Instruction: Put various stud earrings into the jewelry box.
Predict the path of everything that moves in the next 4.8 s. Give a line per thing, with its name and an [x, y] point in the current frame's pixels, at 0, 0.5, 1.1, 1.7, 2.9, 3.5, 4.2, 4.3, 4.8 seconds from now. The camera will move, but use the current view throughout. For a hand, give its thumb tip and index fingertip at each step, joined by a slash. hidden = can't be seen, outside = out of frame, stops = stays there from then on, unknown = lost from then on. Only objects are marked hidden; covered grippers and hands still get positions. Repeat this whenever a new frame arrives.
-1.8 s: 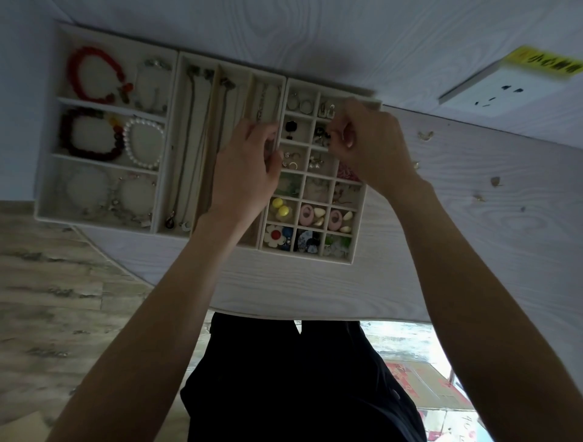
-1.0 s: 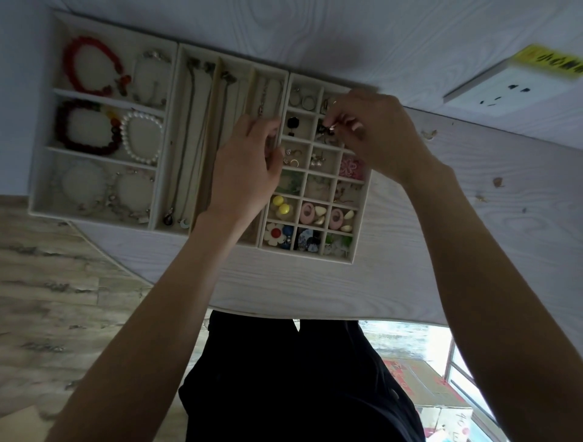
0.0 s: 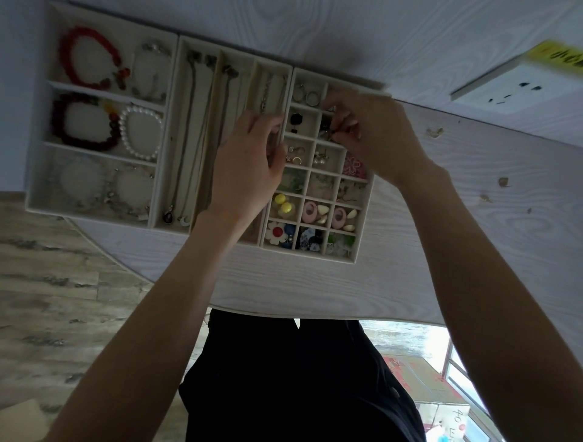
gold hoop stud earring: [435, 132] [435, 132] [435, 132] hidden [356, 136] [362, 135] stops
left hand: [282, 140]/[277, 115] [283, 143]/[278, 117] [349, 182]/[342, 147] [370, 186]/[376, 153] [291, 141]/[287, 110] [290, 141]/[286, 115] stops
right hand: [337, 132]/[324, 106] [337, 125]/[328, 113] [424, 159]/[419, 154] [432, 134]/[429, 136] [365, 130]/[363, 131] [369, 124]/[374, 125] [374, 123]/[370, 125] [374, 126]/[367, 127] [369, 127]/[374, 130]

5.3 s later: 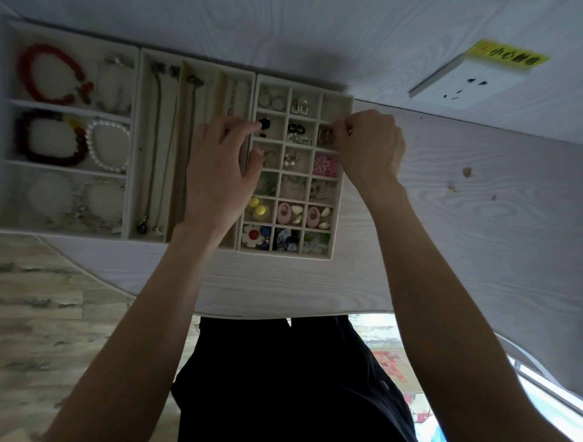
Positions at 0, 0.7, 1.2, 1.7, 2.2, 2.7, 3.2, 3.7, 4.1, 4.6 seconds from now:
round black stud earring: [452, 188] [452, 188] [452, 188] [452, 188] [424, 188] [380, 165] [273, 121] [275, 125] [272, 122] [279, 117]
left hand: [255, 148]/[253, 125] [252, 149]/[253, 126] [255, 150]/[254, 127] [355, 194]/[347, 149] [343, 187]/[338, 146] [263, 152]/[253, 126] [252, 148]/[247, 127] [250, 148]/[245, 126] stops
right hand: [343, 113]/[348, 137] [342, 128]/[339, 134] [347, 124]/[341, 126] [456, 193]/[466, 180] [420, 194]/[420, 183] [382, 170]/[377, 161] [280, 123]/[277, 102] [281, 118]/[284, 113] [282, 111]/[280, 114] [285, 118]/[282, 110]

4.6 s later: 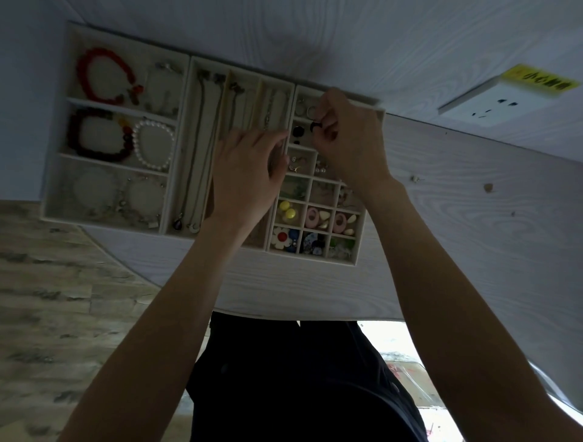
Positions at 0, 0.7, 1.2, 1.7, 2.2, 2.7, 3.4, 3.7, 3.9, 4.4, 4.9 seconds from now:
round black stud earring: [315, 126] [307, 130] [306, 133] stops
tiny black and gold stud earring: [414, 178] [414, 178] [414, 178] [414, 178] [414, 178] [411, 175] [406, 172] [383, 145] [324, 131] [307, 133] [302, 142]
left hand: [283, 152]/[281, 132] [284, 152]/[282, 130] [294, 121]/[288, 107] [287, 122]/[295, 102] [292, 130]/[289, 110] [332, 178]/[328, 149] [288, 167]/[287, 137] [285, 164]/[284, 137] stops
right hand: [321, 127]/[319, 119] [321, 124]/[311, 108] [319, 119]/[319, 114] [319, 125]/[321, 123] [318, 126]/[320, 120] [404, 189]/[401, 179] [408, 175]/[407, 167] [383, 148]/[379, 150] [326, 131]/[325, 131] [317, 131]/[308, 123] [327, 129]/[323, 125]

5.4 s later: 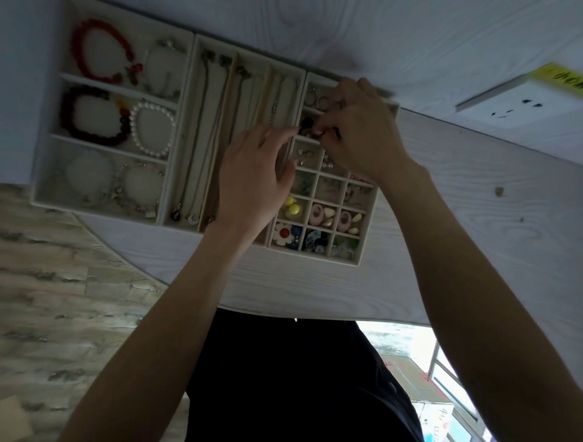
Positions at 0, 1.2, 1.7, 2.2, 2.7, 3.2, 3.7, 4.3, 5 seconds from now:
right hand: [324, 131]/[319, 131] [316, 140]/[317, 128] [321, 126]/[315, 124] [306, 122]/[313, 113] [328, 128]/[318, 133] [332, 138]/[320, 137] [328, 144]/[323, 139] [336, 141]/[326, 135] [320, 142]/[326, 128]

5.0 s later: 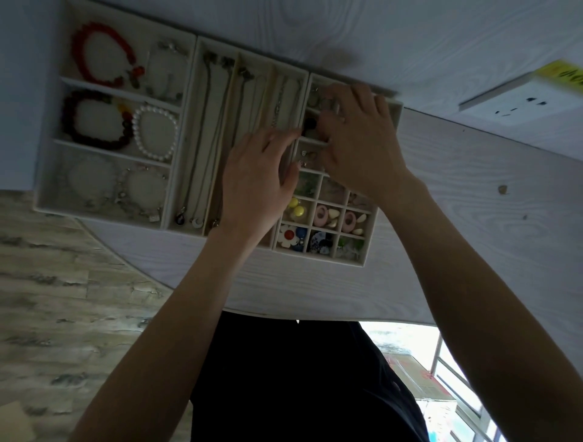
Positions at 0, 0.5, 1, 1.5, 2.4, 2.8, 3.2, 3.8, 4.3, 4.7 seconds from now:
right hand: [324, 143]/[329, 129] [332, 141]/[325, 137] [332, 143]/[334, 131] [334, 142]/[329, 134] [336, 128]/[329, 123] [324, 141]/[322, 138] [323, 128]/[326, 126] [319, 123]/[325, 118] [339, 127]/[328, 128] [327, 132]/[322, 131]

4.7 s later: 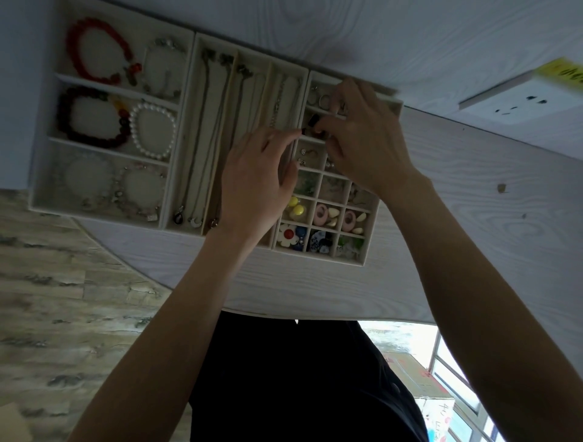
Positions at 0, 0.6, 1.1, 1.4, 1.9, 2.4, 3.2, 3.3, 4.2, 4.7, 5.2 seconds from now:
right hand: [327, 131]/[322, 129] [330, 113]/[329, 110] [320, 120]/[310, 112] [338, 127]/[334, 128] [333, 140]/[330, 133] [318, 131]/[320, 127] [324, 138]/[320, 134] [329, 135]/[324, 131] [336, 131]/[328, 128] [332, 130]/[327, 126] [325, 127]/[317, 125]

